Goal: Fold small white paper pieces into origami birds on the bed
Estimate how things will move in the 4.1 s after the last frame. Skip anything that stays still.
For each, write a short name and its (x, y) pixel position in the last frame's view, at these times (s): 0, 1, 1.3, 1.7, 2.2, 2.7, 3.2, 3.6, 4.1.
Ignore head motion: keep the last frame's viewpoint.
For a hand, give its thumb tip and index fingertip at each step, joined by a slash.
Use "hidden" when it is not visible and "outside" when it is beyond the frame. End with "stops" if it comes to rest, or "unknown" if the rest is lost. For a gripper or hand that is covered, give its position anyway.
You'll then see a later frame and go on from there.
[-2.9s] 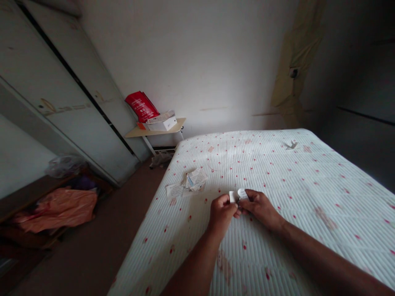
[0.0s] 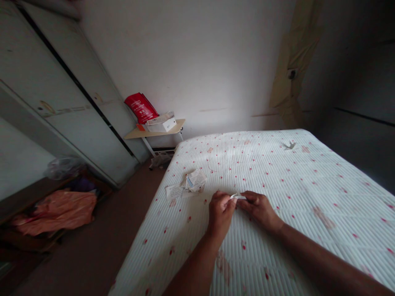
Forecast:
small white printed paper: (238, 197) (239, 197) (239, 198) (238, 198) (239, 198) (239, 198) (239, 197) (244, 192) (246, 196)
left hand: (234, 199)/(236, 207) (235, 203)/(233, 205) (236, 207)/(233, 207) (235, 207)/(233, 208) (233, 205)/(233, 210) (231, 204)/(230, 211) (235, 207)/(237, 207) (240, 206)/(240, 204) (241, 205)/(240, 207)
right hand: (239, 200)/(237, 205) (239, 202)/(239, 207) (240, 202)/(240, 208) (241, 201)/(242, 208) (240, 202)/(243, 210) (239, 203)/(242, 210) (240, 200)/(240, 204) (244, 195)/(244, 200) (246, 201)/(245, 201)

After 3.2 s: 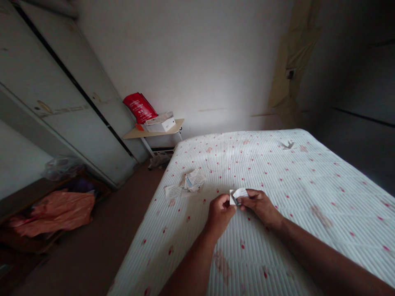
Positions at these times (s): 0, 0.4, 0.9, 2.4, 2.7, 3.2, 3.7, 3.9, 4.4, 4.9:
small white printed paper: (238, 197) (243, 192) (245, 196) (234, 195) (236, 194) (231, 198) stops
left hand: (234, 207)/(235, 206) (238, 206)/(238, 203) (240, 204)/(239, 207) (229, 200)/(229, 204) (232, 197)/(232, 194) (231, 202)/(225, 187) (232, 204)/(230, 190) (231, 202)/(231, 190) (223, 192)/(225, 197) (219, 189)/(221, 195)
right hand: (239, 199)/(238, 204) (243, 194)/(242, 200) (245, 200)/(244, 200) (243, 199)/(241, 198) (241, 199)/(238, 201) (238, 203)/(233, 203) (237, 203)/(230, 202) (237, 204)/(231, 203) (238, 204)/(232, 203) (243, 210)/(237, 205)

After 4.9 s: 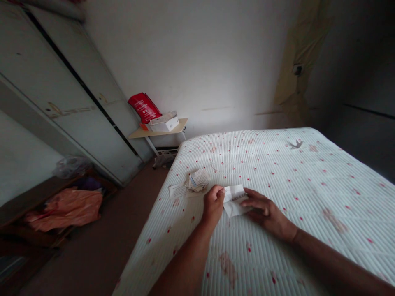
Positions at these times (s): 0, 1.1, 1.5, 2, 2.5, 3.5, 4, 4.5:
small white printed paper: (235, 200) (246, 203) (248, 202) (243, 210) (240, 210) (238, 211) stops
left hand: (224, 190)/(226, 195) (235, 202)/(231, 182) (234, 202)/(228, 184) (234, 202)/(231, 185) (233, 204)/(233, 187) (230, 205)/(228, 187) (230, 209)/(232, 191) (227, 209)/(229, 194)
right hand: (250, 211)/(243, 206) (254, 197)/(254, 187) (256, 195)/(264, 193) (248, 201)/(245, 186) (247, 206)/(242, 185) (242, 205)/(240, 186) (244, 206)/(240, 187) (242, 206)/(240, 200)

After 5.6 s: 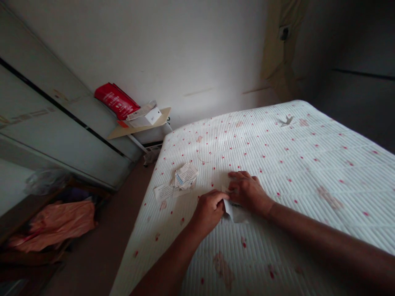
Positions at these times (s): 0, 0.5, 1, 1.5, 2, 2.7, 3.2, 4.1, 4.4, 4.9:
small white printed paper: (234, 209) (240, 204) (240, 201) (239, 204) (238, 201) (238, 198) (236, 194) (236, 193) stops
left hand: (221, 203)/(233, 200) (225, 205)/(235, 204) (225, 205)/(233, 206) (227, 208)/(236, 207) (229, 207)/(238, 205) (234, 205)/(236, 206) (233, 202)/(233, 200) (232, 197)/(225, 190) (236, 197)/(237, 195) (237, 196)/(239, 195)
right hand: (230, 195)/(229, 193) (256, 186)/(248, 180) (257, 203)/(249, 198) (253, 205)/(250, 208) (249, 204)/(245, 204) (242, 201)/(242, 193) (238, 201)/(239, 199) (239, 198)/(241, 200) (241, 198)/(241, 200) (238, 196)/(238, 198)

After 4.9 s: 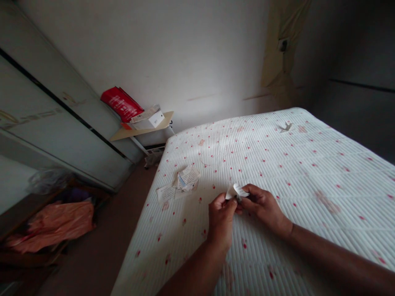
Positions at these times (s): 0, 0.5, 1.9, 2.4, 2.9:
right hand: (238, 198)/(238, 200) (237, 199)/(238, 200) (238, 200)/(241, 191) (241, 200)/(243, 201) (242, 201)/(245, 193)

